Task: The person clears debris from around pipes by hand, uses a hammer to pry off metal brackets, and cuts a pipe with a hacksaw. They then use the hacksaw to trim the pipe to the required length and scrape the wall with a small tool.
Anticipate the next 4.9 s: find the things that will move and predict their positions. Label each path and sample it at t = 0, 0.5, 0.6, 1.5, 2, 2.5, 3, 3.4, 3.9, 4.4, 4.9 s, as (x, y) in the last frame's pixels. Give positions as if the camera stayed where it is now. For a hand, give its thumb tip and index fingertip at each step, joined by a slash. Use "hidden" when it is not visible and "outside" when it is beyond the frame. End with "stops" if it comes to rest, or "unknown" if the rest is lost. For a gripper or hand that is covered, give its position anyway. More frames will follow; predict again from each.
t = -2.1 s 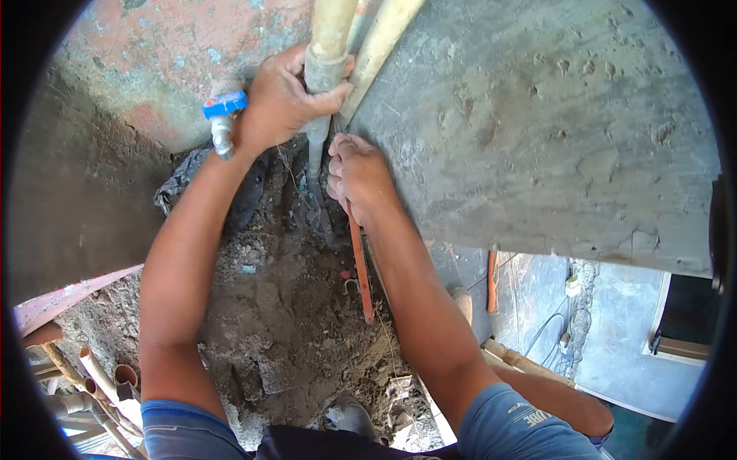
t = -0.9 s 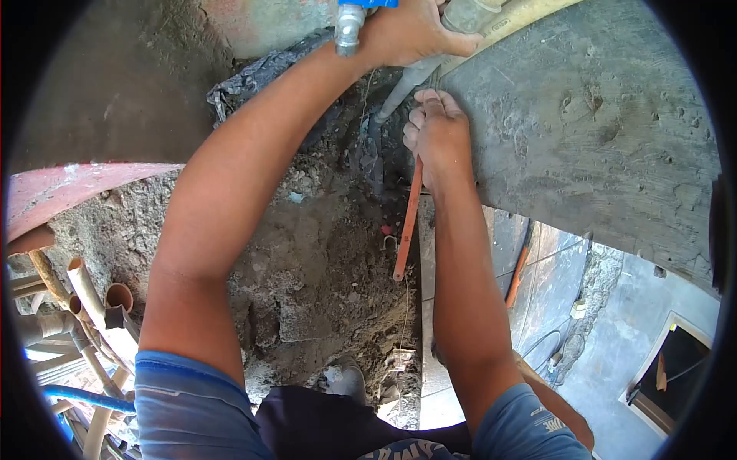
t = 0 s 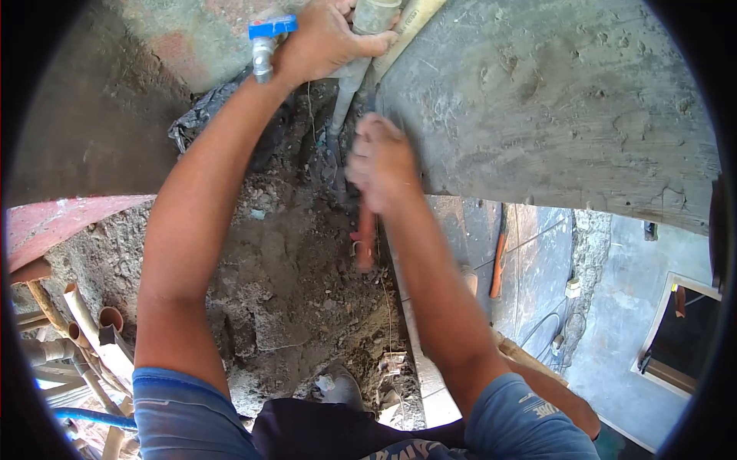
orange hacksaw blade: (368, 190) (375, 184) (381, 176) (366, 162) (375, 165) (375, 169) (383, 187) (384, 188) (366, 178) (379, 183) (375, 172)
left hand: (398, 37)/(392, 11) (392, 41)/(396, 17) (392, 41)/(395, 16) (396, 42)/(396, 16) (394, 36)/(393, 11) (392, 42)/(393, 15) (396, 40)/(393, 14) (391, 48)/(387, 17) (387, 50)/(396, 21) (382, 50)/(395, 16) (379, 46)/(396, 16)

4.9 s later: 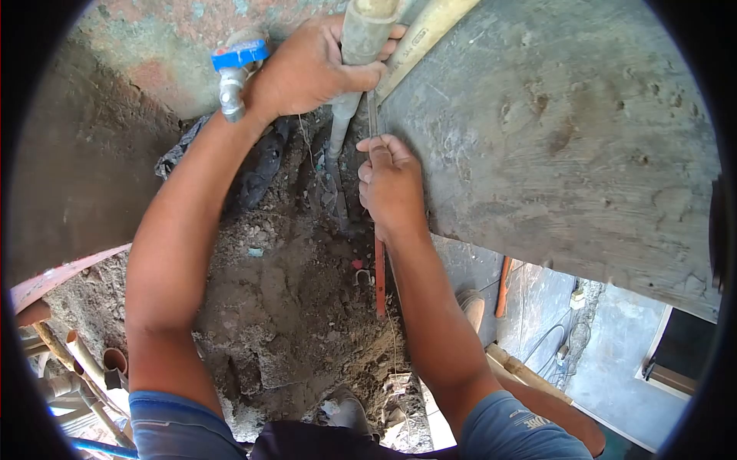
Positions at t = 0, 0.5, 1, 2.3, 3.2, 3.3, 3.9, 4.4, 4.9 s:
orange hacksaw blade: (378, 209) (377, 240) (360, 205) (345, 292) (350, 221) (349, 220) (351, 214) (356, 217) (354, 211)
left hand: (381, 71)/(399, 33) (385, 73)/(392, 46) (393, 76)/(397, 53) (450, 202)/(454, 167) (465, 21)/(462, 6) (467, 24)/(462, 4) (441, 29)/(433, 4) (448, 30)/(435, 11) (454, 32)/(441, 17)
right hand: (375, 146)/(358, 152) (381, 167)/(375, 159) (381, 144)/(392, 122) (368, 129)/(388, 99) (375, 142)/(381, 116) (374, 142)/(380, 117) (377, 142)/(381, 118) (380, 137)/(384, 115) (379, 136)/(384, 113)

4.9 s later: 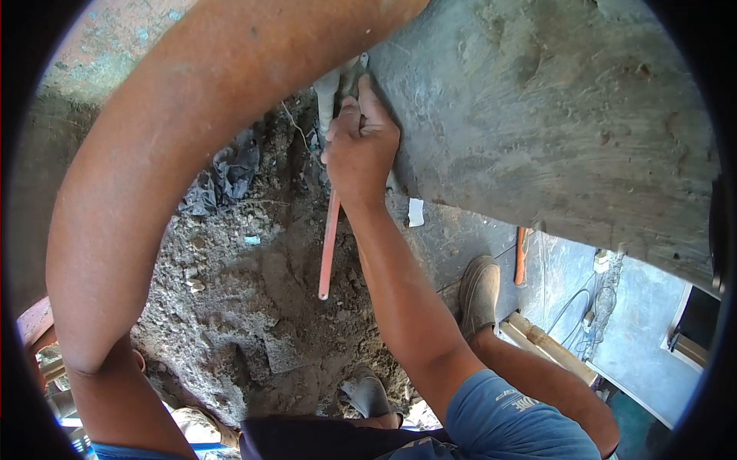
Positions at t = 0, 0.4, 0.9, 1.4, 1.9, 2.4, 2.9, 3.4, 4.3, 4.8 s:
orange hacksaw blade: (337, 186) (376, 286) (519, 280) (508, 271) (507, 281) (462, 271) (444, 253) (474, 262) (485, 239) (492, 210)
left hand: outside outside (447, 52)/(445, 3) (435, 12)/outside (393, 3)/outside unknown
right hand: (350, 105)/(355, 82) (347, 257)/(345, 226) (526, 302)/(513, 273) (507, 290)/(486, 271) (494, 300)/(473, 285) (456, 277)/(445, 263) (449, 262)/(441, 250) (465, 268)/(456, 256) (483, 247)/(476, 232) (484, 236)/(483, 213)

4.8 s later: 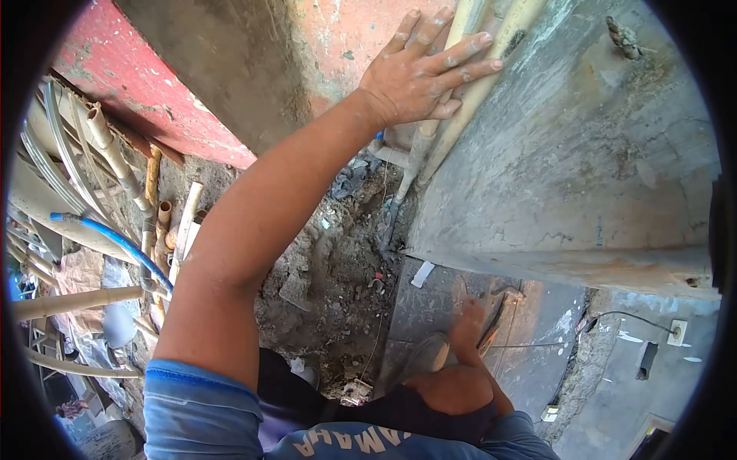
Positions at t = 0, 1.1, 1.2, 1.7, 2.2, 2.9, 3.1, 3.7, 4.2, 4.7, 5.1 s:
orange hacksaw blade: (468, 299) hidden hidden hidden hidden hidden hidden hidden (475, 322) (473, 314) (418, 302)
left hand: (458, 103)/(501, 71) (437, 81)/(478, 39) (468, 52)/(499, 10) (481, 21)/outside (458, 1)/outside outside outside (469, 2)/outside (471, 9)/outside (494, 73)/(474, 30) (488, 95)/(475, 55)
right hand: (453, 313)/(461, 298) (396, 179)/(415, 164) (397, 180)/(415, 164) (398, 185)/(417, 167) (393, 180)/(410, 164) (386, 173)/(411, 157) (386, 174)/(411, 158) (391, 287)/(391, 273) (466, 322)/(479, 316) (466, 316)/(473, 309) (415, 300)/(423, 282)

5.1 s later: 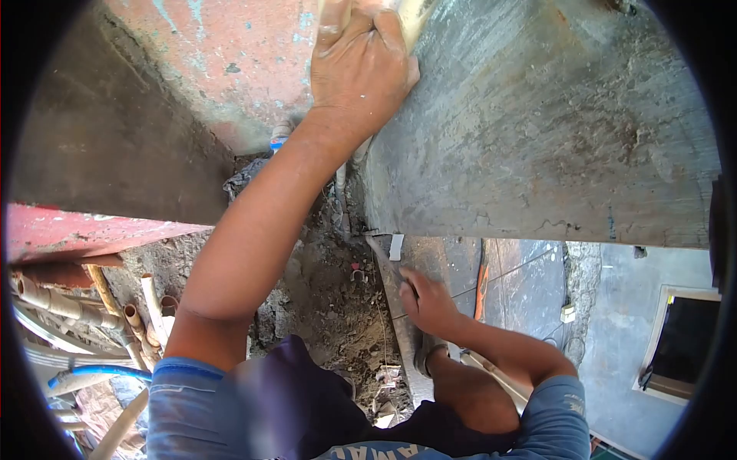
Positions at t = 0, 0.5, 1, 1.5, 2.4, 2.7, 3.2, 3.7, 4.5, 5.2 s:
orange hacksaw blade: (410, 287) (355, 226) (367, 216) (361, 202) (355, 214) (356, 215) (355, 219) (351, 226) (333, 273) (351, 226)
left hand: (410, 55)/(383, 15) (402, 50)/(396, 33) (364, 66)/(410, 60) (367, 67)/(409, 58) (369, 78)/(398, 64) (365, 81)/(395, 62) (377, 83)/(398, 76) (388, 84)/(390, 75) (352, 105)/(352, 79) (398, 86)/(400, 80)
right hand: (406, 286)/(406, 266) (355, 199)/(371, 172) (372, 185)/(388, 158) (369, 164)/(382, 140) (365, 168)/(371, 151) (365, 170)/(372, 153) (364, 169)/(372, 151) (366, 166)/(375, 147) (349, 174)/(350, 163) (363, 173)/(372, 155)

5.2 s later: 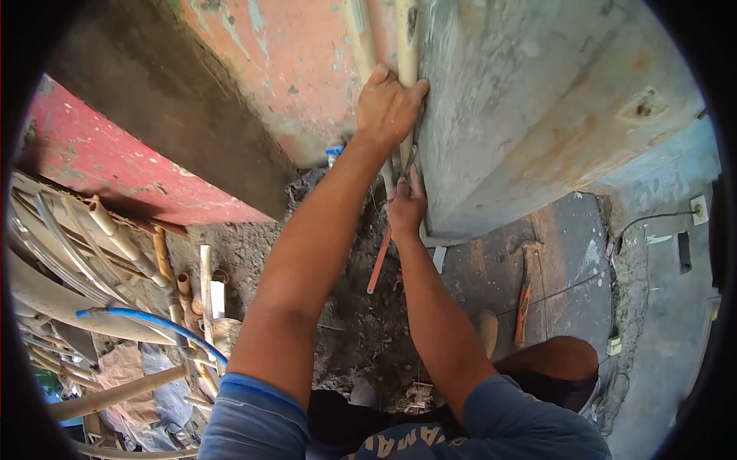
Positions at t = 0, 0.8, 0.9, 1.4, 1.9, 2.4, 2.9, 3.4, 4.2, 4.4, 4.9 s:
orange hacksaw blade: (389, 227) (390, 229) (390, 234) (415, 272) hidden hidden hidden hidden hidden hidden hidden
left hand: (415, 100)/(416, 95) (416, 94)/(417, 85) (413, 96)/(418, 84) (409, 112)/(413, 108) (161, 224)/(148, 199) (161, 181)/(110, 122) (164, 177)/(106, 125) unknown
right hand: (400, 179)/(409, 166) (400, 182)/(408, 171) (400, 188)/(404, 179) (416, 276)/(410, 260) (622, 157)/(626, 152) (536, 108)/(537, 100) (515, 98)/(515, 91) unknown

